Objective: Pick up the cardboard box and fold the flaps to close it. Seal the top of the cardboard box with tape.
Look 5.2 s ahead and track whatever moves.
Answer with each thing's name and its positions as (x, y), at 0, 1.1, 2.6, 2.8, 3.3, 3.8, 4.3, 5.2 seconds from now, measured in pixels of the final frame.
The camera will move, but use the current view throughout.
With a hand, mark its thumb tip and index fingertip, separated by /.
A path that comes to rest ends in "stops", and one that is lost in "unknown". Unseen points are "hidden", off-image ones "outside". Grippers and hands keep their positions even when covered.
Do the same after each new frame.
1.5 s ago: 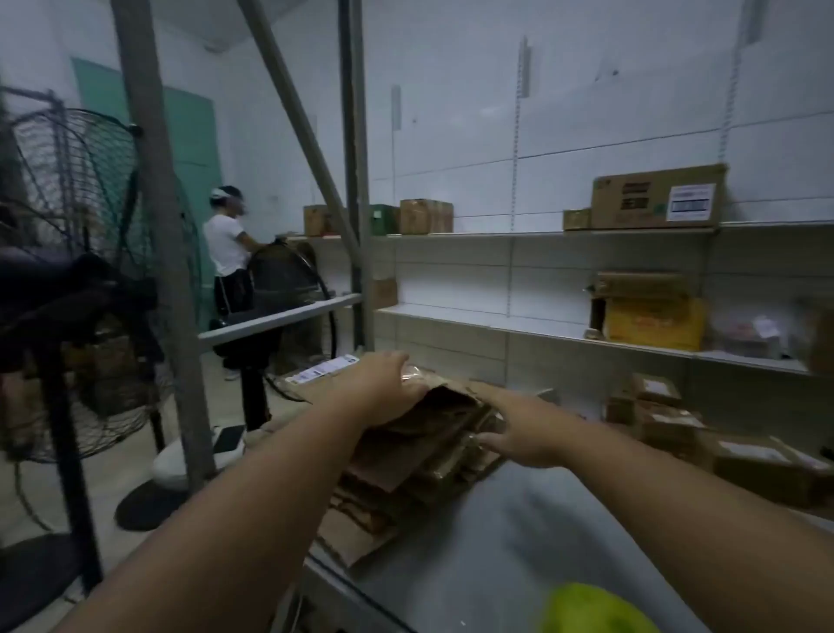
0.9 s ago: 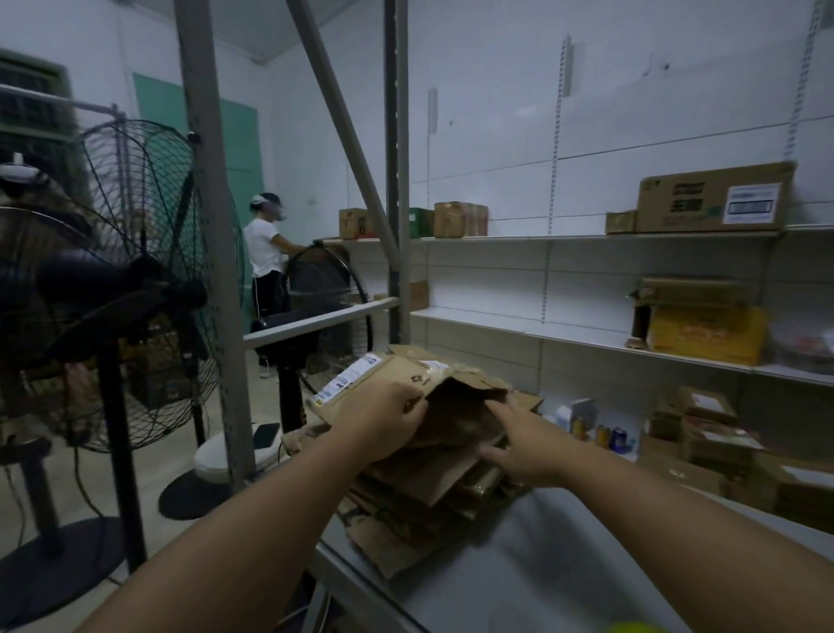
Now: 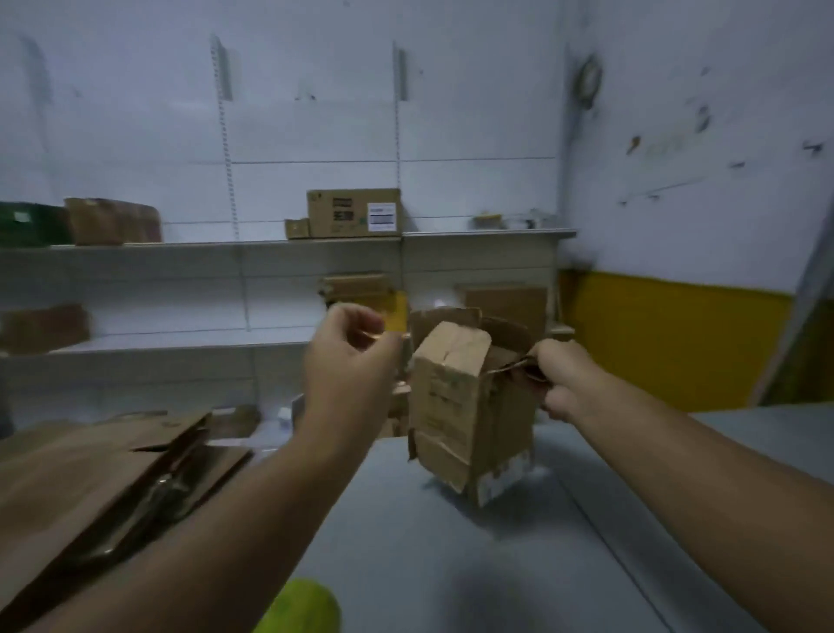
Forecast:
small brown cardboard box: (472, 405) (510, 460) (551, 490) (520, 469) stops
yellow-green tape roll: (300, 611) (300, 611) (300, 611) (300, 611) (264, 559) (152, 484) (424, 361) (577, 391)
left hand: (402, 334)/(393, 323) (482, 420)/(505, 438) (459, 440)/(448, 390) (272, 469)/(280, 460) outside (133, 600)/(140, 585) (306, 469)/(315, 456) (451, 430)/(446, 414)
right hand: (529, 360)/(524, 350) (564, 433)/(562, 426) (546, 436)/(513, 401) (376, 581)/(361, 491) (237, 563)/(252, 534) (138, 477)/(143, 443) (428, 360)/(405, 330) (574, 395)/(561, 369)

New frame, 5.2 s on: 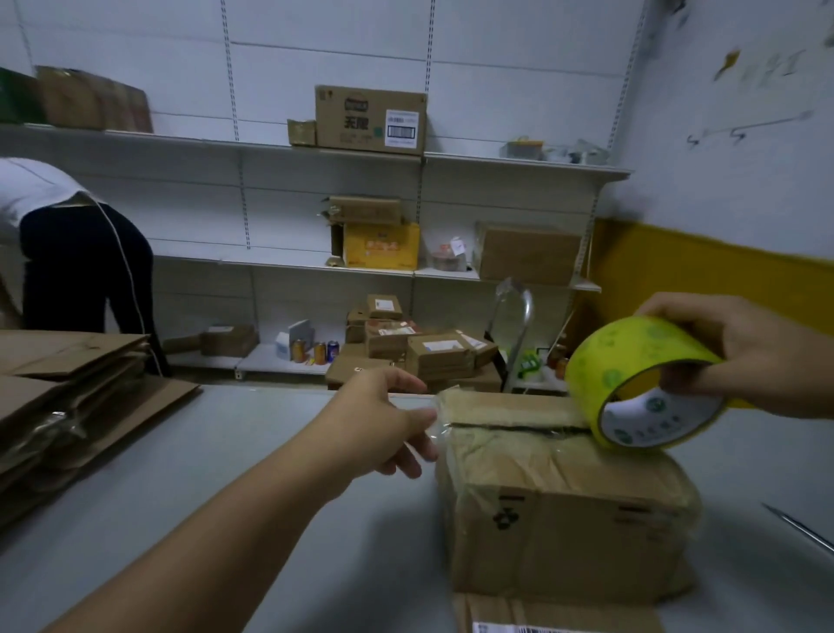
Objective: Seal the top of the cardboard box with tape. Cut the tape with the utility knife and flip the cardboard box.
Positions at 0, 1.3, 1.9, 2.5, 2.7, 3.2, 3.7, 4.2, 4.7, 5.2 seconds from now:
small brown cardboard box: (563, 509) (552, 523) (556, 527) (575, 537) (637, 563) (546, 486) (494, 428) (483, 427) (509, 429) (509, 429)
yellow-green tape roll: (648, 384) (665, 402) (785, 522) (820, 585) (820, 585) (820, 585) (564, 578) (581, 607) (563, 591) (557, 600)
slim metal utility knife: (801, 529) (801, 529) (801, 529) outside outside outside (571, 393) (541, 383) (559, 462) (667, 504)
left hand: (437, 406)/(435, 381) (542, 409)/(529, 379) (578, 444)/(545, 389) (597, 419)/(579, 420) (633, 446)/(593, 447) (643, 551)/(614, 502) (562, 557)/(524, 461) outside/(565, 522) (606, 623)/(547, 501) (593, 621)/(541, 509)
right hand: (634, 384)/(623, 344) (653, 428)/(628, 381) (776, 527)/(736, 491) outside outside outside (548, 391)/(531, 389) (541, 388)/(524, 381) (594, 490)/(575, 476) (687, 529)/(666, 514)

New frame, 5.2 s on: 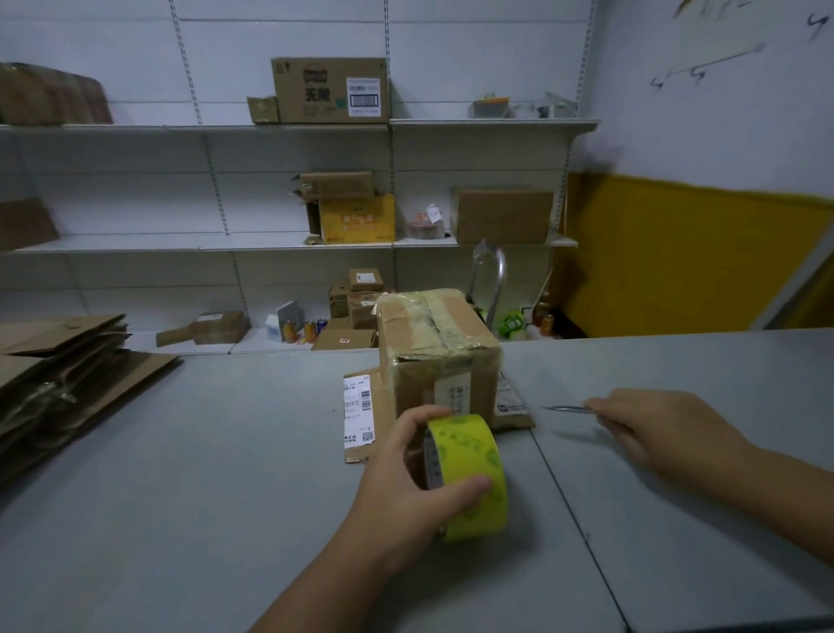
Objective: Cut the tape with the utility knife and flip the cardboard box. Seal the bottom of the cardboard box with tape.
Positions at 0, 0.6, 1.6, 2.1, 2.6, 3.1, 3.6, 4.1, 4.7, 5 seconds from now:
small brown cardboard box: (438, 363) (438, 363) (438, 363) (438, 363) (421, 356) (419, 356) (422, 360) (420, 363) (432, 357) (439, 380)
yellow-green tape roll: (465, 476) (489, 492) (523, 450) (558, 335) (529, 354) (548, 347) (517, 353) (524, 340) (515, 366) (456, 467)
slim metal utility knife: (584, 410) (637, 442) stops
left hand: (495, 489)/(461, 415) (503, 488)/(453, 390) (482, 372)/(489, 380) (402, 314)/(415, 318) (373, 335)/(380, 328) (372, 343)/(383, 337) (369, 349)/(383, 357) (341, 361)/(356, 374) (390, 322)/(387, 306) (360, 343)/(389, 326)
right hand: (605, 430)/(588, 421) (475, 413)/(467, 425) (532, 483)/(506, 483) (491, 325)/(558, 329) (498, 318)/(527, 348) (488, 333)/(531, 342) (455, 344)/(462, 311) (399, 366)/(386, 320) (487, 354)/(489, 315) (420, 453)/(434, 467)

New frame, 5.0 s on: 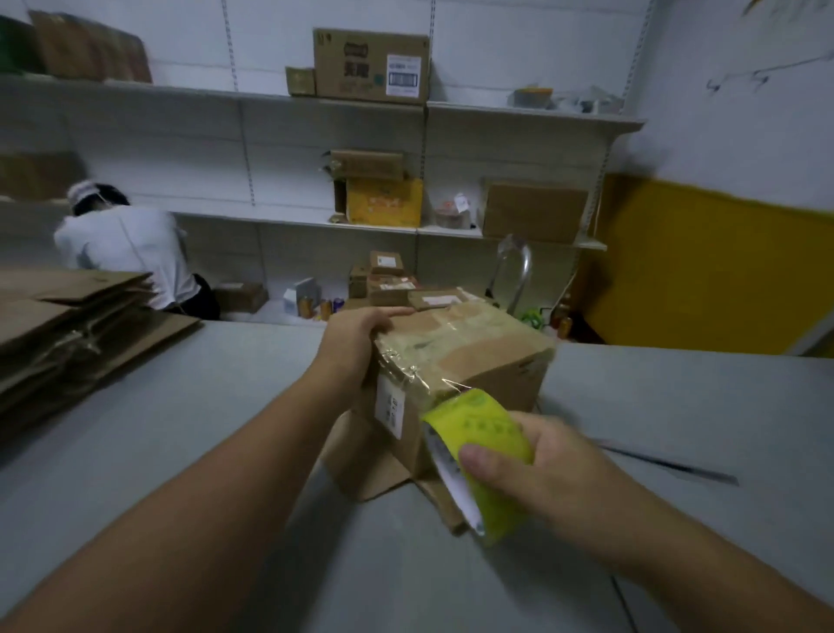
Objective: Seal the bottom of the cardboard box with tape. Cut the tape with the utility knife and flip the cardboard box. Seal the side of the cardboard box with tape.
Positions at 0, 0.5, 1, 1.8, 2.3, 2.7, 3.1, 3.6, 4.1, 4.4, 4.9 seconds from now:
small brown cardboard box: (459, 372) (468, 381) (460, 374) (460, 374) (435, 379) (458, 375) (448, 366) (448, 384) stops
yellow-green tape roll: (478, 463) (451, 504) (458, 499) (450, 500) (447, 506) (453, 517) (471, 539) (496, 570) (512, 579) (516, 598) (524, 609)
slim metal utility knife: (667, 463) (667, 463) (667, 463) (448, 410) (474, 311) (468, 288) (479, 304) (616, 436) (699, 483) stops
left hand: (383, 326)/(415, 311) (390, 320)/(412, 310) (501, 559)/(451, 427) (500, 571)/(443, 429) (491, 565)/(445, 438) (504, 585)/(458, 443) unknown
right hand: (444, 446)/(454, 461) (441, 443)/(429, 474) (553, 411)/(542, 410) (495, 437)/(493, 431) (432, 329)/(456, 324) (437, 313)/(447, 295) (455, 312)/(499, 332) (612, 443)/(622, 442) (495, 453)/(489, 465) (496, 468)/(485, 478) (545, 517)/(534, 470)

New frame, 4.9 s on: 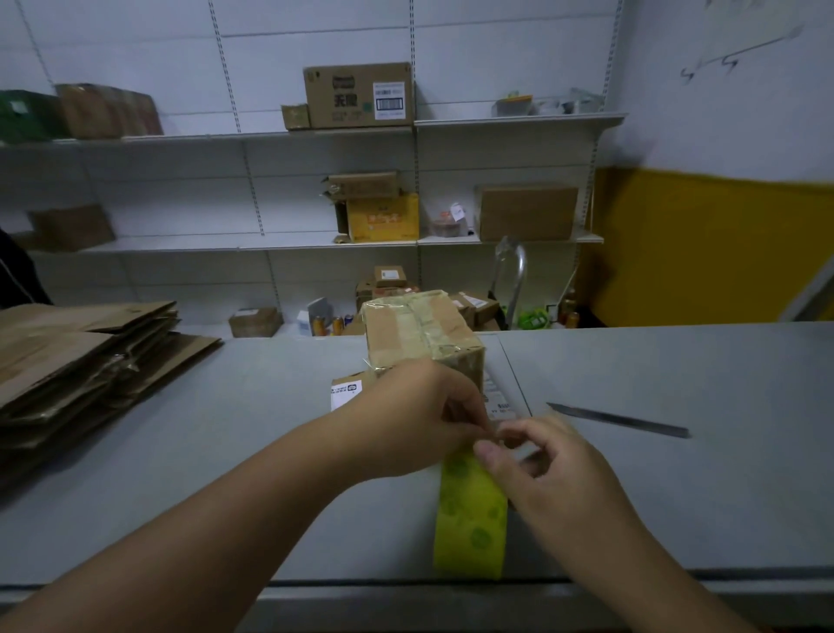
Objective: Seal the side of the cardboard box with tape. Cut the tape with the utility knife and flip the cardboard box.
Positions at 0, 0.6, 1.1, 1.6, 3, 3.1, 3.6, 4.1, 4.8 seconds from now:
small brown cardboard box: (422, 350) (422, 350) (422, 370) (416, 368) (394, 351) (390, 354) (394, 355) (395, 365) (379, 344)
yellow-green tape roll: (470, 512) (572, 393) (509, 350) (526, 361) (423, 417) (396, 434) (405, 429) (420, 491) (447, 483)
slim metal utility knife: (619, 419) (619, 419) (619, 419) hidden (397, 297) (386, 301) (397, 301) (399, 302) (392, 372)
left hand: (491, 426)/(501, 421) (352, 346)/(365, 344) (368, 381)/(374, 377) (332, 402)/(332, 398) (387, 435)/(362, 385) (416, 486)/(383, 400) (396, 419)/(371, 399) (415, 480)/(411, 446) (399, 402)/(418, 417)
right hand: (485, 444)/(489, 419) (524, 366)/(573, 389) (476, 355)/(498, 348) (388, 370)/(397, 355) (418, 309)/(425, 316) (410, 310)/(420, 319) (422, 328)/(427, 322) (419, 319)/(427, 316) (403, 376)/(415, 382)

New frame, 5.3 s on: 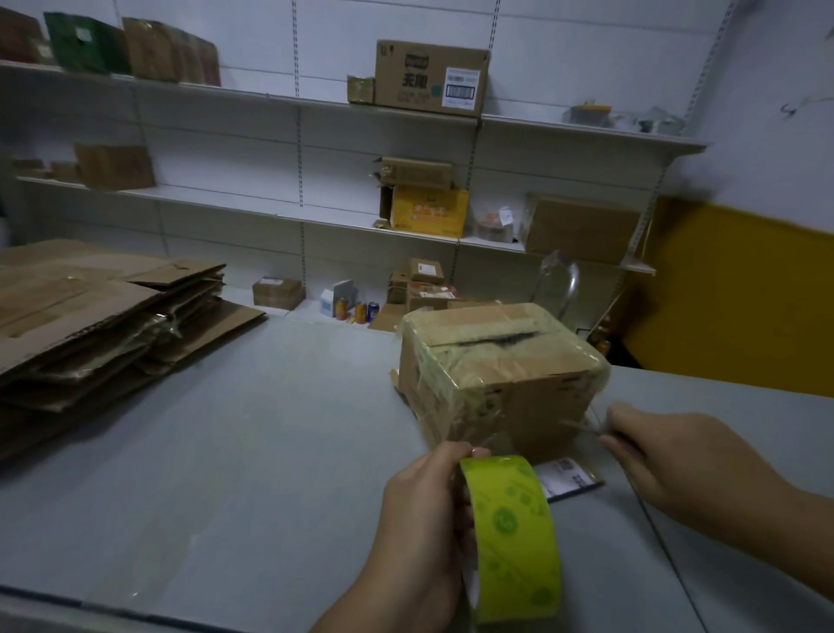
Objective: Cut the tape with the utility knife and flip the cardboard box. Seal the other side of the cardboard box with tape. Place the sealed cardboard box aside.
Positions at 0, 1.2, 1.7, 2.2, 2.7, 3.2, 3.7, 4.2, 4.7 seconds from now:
small brown cardboard box: (499, 385) (499, 385) (499, 385) (499, 385) (499, 385) (495, 370) (639, 263) outside outside
yellow-green tape roll: (509, 539) (433, 549) (394, 521) (393, 487) (351, 512) (351, 512) hidden hidden hidden
slim metal utility knife: (597, 429) (387, 449) (299, 441) (315, 424) (385, 472) (385, 472) hidden hidden hidden
left hand: (489, 447)/(501, 454) (206, 467)/(205, 526) (169, 516)/(174, 526) (152, 521)/(116, 478) (316, 353)/(327, 341) (455, 327)/(417, 284) (606, 300)/(606, 193) outside outside
right hand: (605, 471)/(613, 446) (335, 474)/(422, 487) (252, 488)/(330, 509) (308, 419)/(317, 462) (388, 412)/(373, 409) (520, 302)/(534, 313) (796, 243)/(703, 270) outside outside

